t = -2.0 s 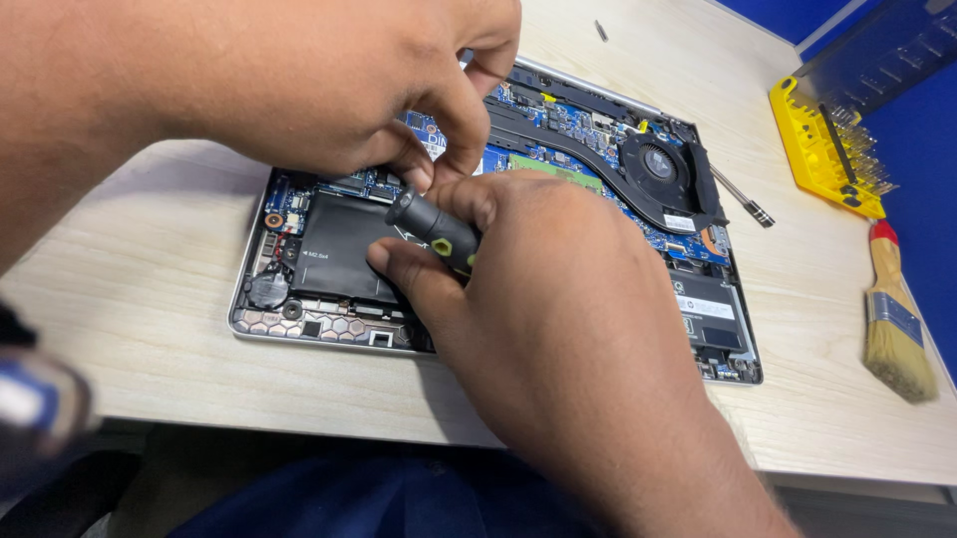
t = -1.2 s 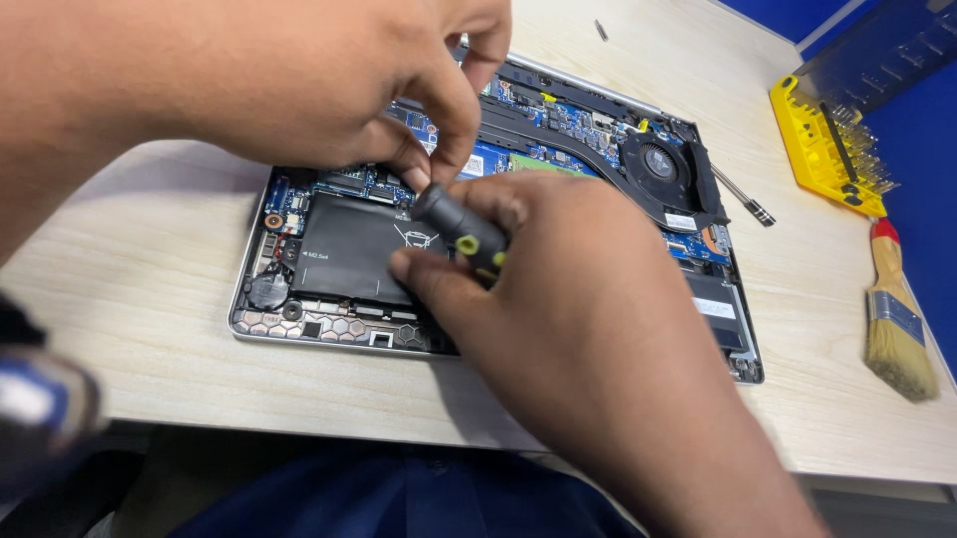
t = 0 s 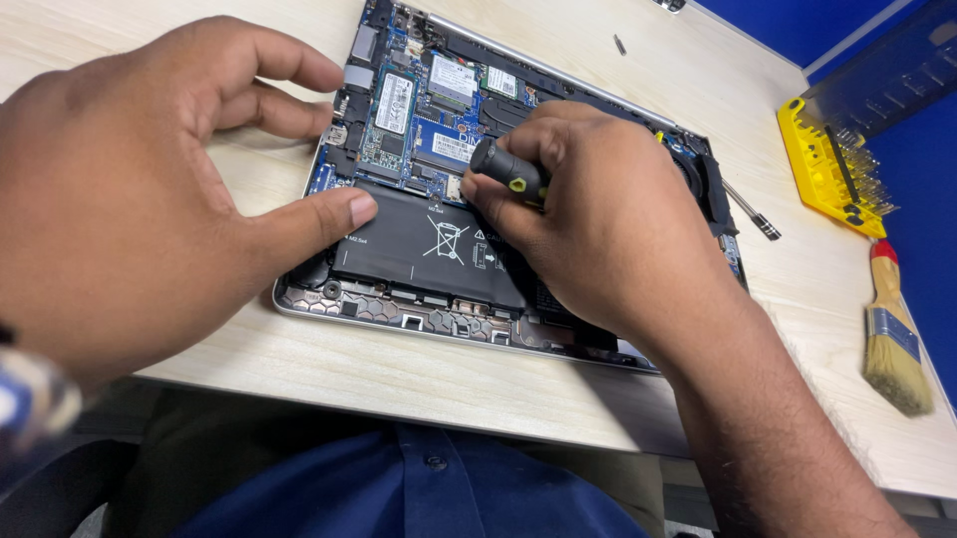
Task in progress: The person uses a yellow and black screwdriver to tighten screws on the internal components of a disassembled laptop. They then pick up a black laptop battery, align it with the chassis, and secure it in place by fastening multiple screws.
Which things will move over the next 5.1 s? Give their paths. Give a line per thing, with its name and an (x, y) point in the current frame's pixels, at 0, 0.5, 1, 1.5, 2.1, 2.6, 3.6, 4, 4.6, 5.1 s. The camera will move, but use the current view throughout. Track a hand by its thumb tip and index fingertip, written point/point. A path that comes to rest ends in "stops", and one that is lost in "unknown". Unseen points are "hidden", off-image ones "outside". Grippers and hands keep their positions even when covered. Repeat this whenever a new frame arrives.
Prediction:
yellow and black screwdriver: (517, 176) (510, 173) (592, 14) (662, 58) (708, 130) (675, 264) (583, 355) (580, 348) (595, 331) (597, 329)
silver screwdriver bit: hidden hidden hidden (509, 248) (535, 209) (486, 297) (331, 324) (329, 319) (366, 298) (369, 294)
left hand: (344, 221)/(295, 85) (353, 214)/(300, 93) (135, 126)/(114, 105) outside (17, 111)/outside (173, 176)/(181, 166) (338, 336)/(367, 245) (343, 353)/(362, 249) (318, 295)/(311, 176) (308, 297)/(304, 165)
right hand: (474, 198)/(501, 187) (463, 190)/(497, 180) outside (812, 1)/(669, 14) (827, 84)/(739, 101) (809, 261)/(763, 250) (643, 385)/(620, 319) (645, 372)/(617, 313) (651, 338)/(630, 310) (651, 338)/(629, 306)

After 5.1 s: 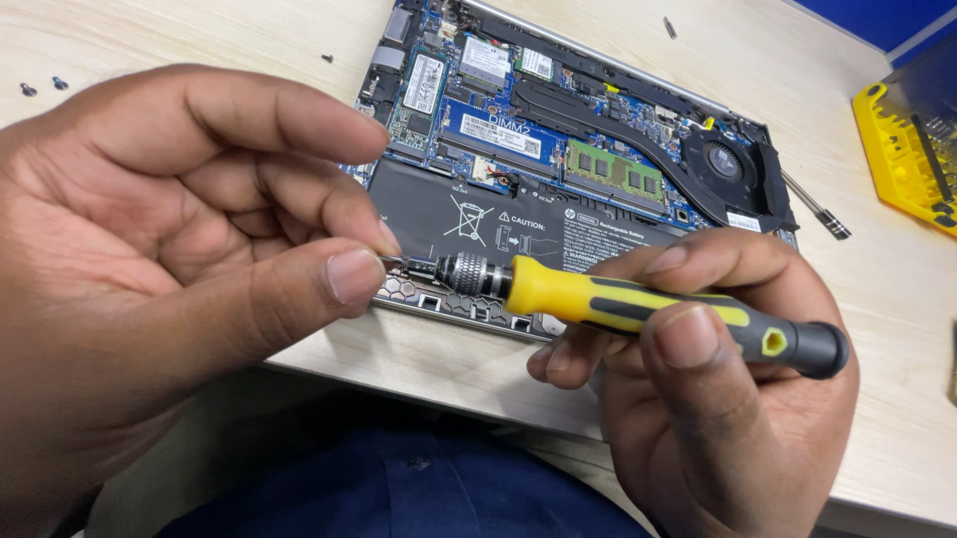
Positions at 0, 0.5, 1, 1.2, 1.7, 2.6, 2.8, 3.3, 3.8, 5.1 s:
yellow and black screwdriver: (636, 308) (618, 306) (607, 231) (635, 177) (650, 71) (624, 117) (632, 129) (653, 141) (734, 161) (778, 300)
silver screwdriver bit: (414, 266) (405, 256) (412, 224) (417, 230) (391, 174) (404, 192) (409, 194) (457, 191) (560, 168) (746, 217)
left hand: (360, 262)/(361, 142) (358, 255)/(352, 120) (362, 229)/(349, 98) (370, 235)/(362, 112) (354, 187)/(320, 107) (360, 203)/(345, 121) (271, 170)/(231, 76) (184, 139)/(203, 93) (184, 128)/(222, 67) (740, 196)/(716, 194)
right hand: (692, 315)/(670, 289) (678, 316)/(655, 274) (653, 218)/(701, 144) (665, 169)/(809, 69) (647, 93)/outside (704, 108)/outside (720, 103)/(829, 17) (732, 121)/(827, 52) (829, 157)/(912, 124) (851, 316)/(865, 269)

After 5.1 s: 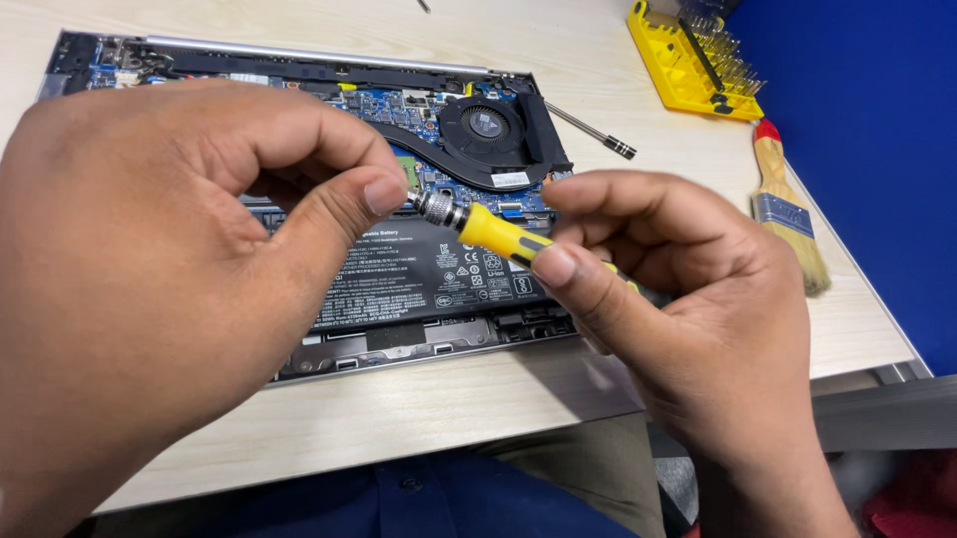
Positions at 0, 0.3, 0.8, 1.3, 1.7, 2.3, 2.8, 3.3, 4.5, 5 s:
yellow and black screwdriver: (531, 251) (645, 188) (635, 218) hidden hidden hidden (607, 207) hidden (671, 182) (535, 153)
silver screwdriver bit: (410, 196) hidden hidden hidden hidden hidden outside outside hidden outside
silver screwdriver bit: (423, 6) (423, 6) (423, 6) (423, 6) hidden hidden hidden (385, 16) (386, 173) (337, 175)
left hand: (383, 179)/(377, 180) (241, 67)/(240, 89) (228, 178)/(209, 167) (246, 191)/(224, 190) (238, 191)/(225, 195) (129, 94)/(115, 120) outside outside (346, 186)/(324, 177) (291, 189)/(275, 179)
right hand: (550, 258)/(558, 202) (646, 197)/(646, 168) (619, 226)/(642, 184) (419, 62)/(444, 24) outside outside outside (415, 28)/(411, 12) (674, 198)/(679, 179) (608, 136)/(537, 133)

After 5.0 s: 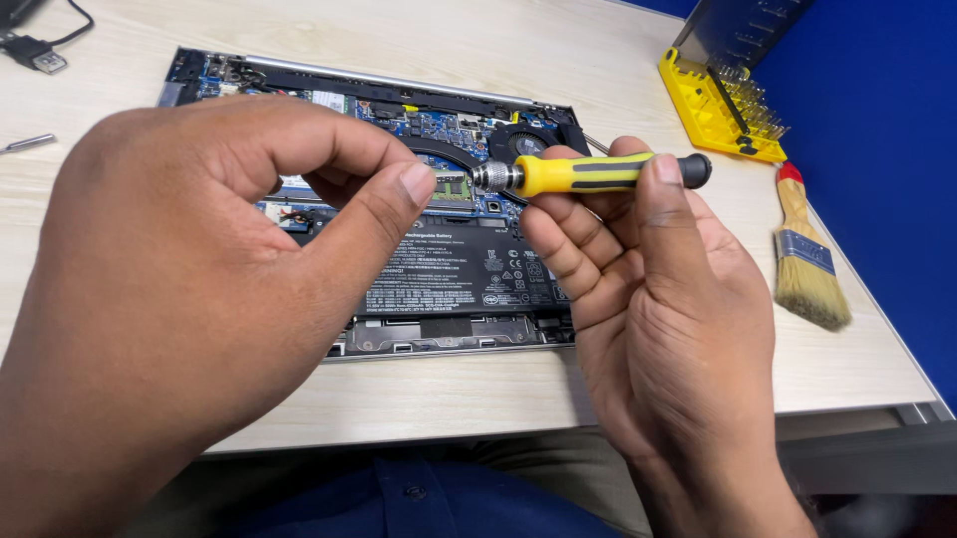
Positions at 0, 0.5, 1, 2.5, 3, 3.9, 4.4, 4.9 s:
yellow and black screwdriver: (595, 175) (554, 172) (401, 111) (387, 60) (377, 58) (335, 17) (170, 92) (183, 99)
silver screwdriver bit: (447, 176) (417, 185) (220, 225) (133, 172) (123, 181) (119, 189) (89, 279) (102, 280)
small black screw: hidden hidden hidden (43, 194) (60, 198) (105, 203) (34, 303) (48, 303)
left hand: (418, 183)/(396, 176) (380, 197)/(367, 196) (177, 255)/(179, 248) (10, 204)/(122, 229) (26, 214)/(146, 240) outside/(81, 242) (68, 273)/(84, 271) (95, 285)/(114, 287)
right hand: (677, 160)/(608, 156) (624, 160)/(566, 147) (359, 130)/outside (281, 63)/outside (232, 64)/outside (138, 64)/outside (15, 158)/outside (34, 168)/outside

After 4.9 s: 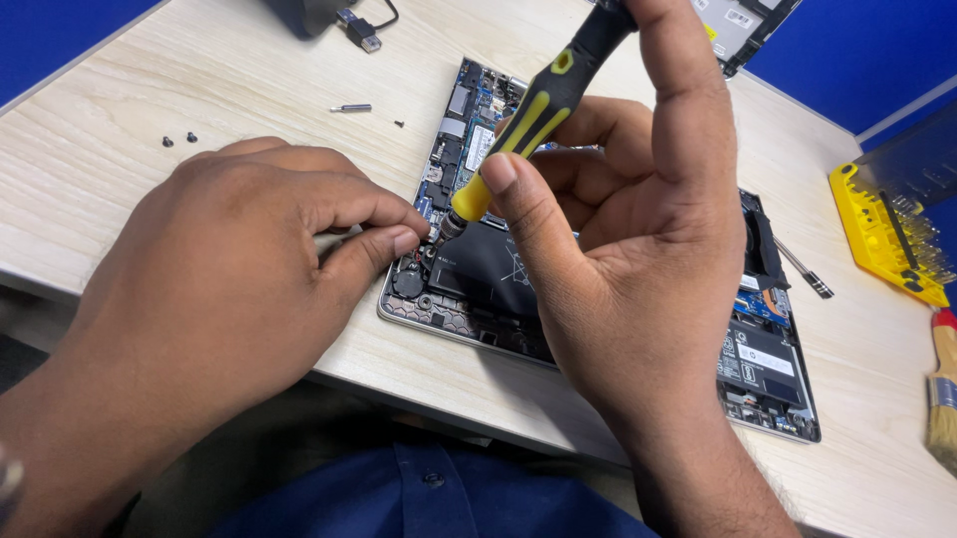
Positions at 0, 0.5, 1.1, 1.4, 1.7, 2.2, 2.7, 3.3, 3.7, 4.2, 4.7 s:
yellow and black screwdriver: (534, 123) (527, 128) (496, 125) (497, 118) (498, 118) (514, 137) (506, 125) (507, 126) (504, 121) (624, 90) (671, 111)
silver screwdriver bit: (437, 248) (437, 247) (440, 248) (442, 249) (444, 249) (444, 251) (443, 250) (447, 251) (444, 252) (468, 200) (503, 195)
left hand: (403, 244)/(396, 247) (406, 246)/(399, 250) (422, 265)/(403, 259) (421, 264)/(405, 257) (414, 253)/(404, 250) (410, 258)/(399, 252) (410, 257)/(402, 251) (414, 258)/(407, 249) (412, 256)/(410, 247) (172, 121)/(159, 114) (179, 132)/(166, 138)
right hand: (497, 164)/outside (492, 167)/outside (469, 171)/(557, 15) (506, 135)/(566, 14) (499, 112)/outside (507, 132)/(611, 50) (503, 127)/(588, 18) (505, 124)/(595, 36) (505, 128)/(601, 27) (652, 70)/(770, 6) (723, 97)/(819, 49)

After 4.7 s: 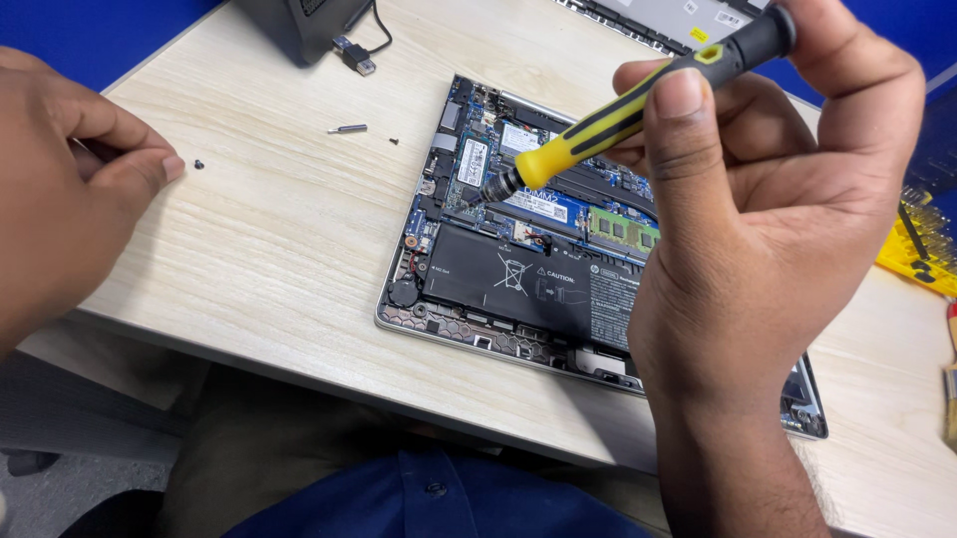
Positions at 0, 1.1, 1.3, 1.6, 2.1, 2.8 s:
yellow and black screwdriver: (628, 115) (821, 202) (822, 205) (849, 207) (887, 215) outside
silver screwdriver bit: (471, 203) (619, 207) (618, 211) (645, 226) (677, 230) (882, 396)
small black screw: hidden (675, 225) (675, 228) (667, 238) (705, 244) (883, 400)
left hand: (169, 155)/(157, 161) (585, 209)/(597, 257) (585, 211)/(597, 260) (589, 226)/(598, 262) (611, 237)/(618, 276) (811, 465)/(809, 403)
right hand: (673, 99)/(765, 49) (896, 244)/outside (892, 247)/outside (918, 258)/(850, 225) (926, 254)/(837, 263) outside

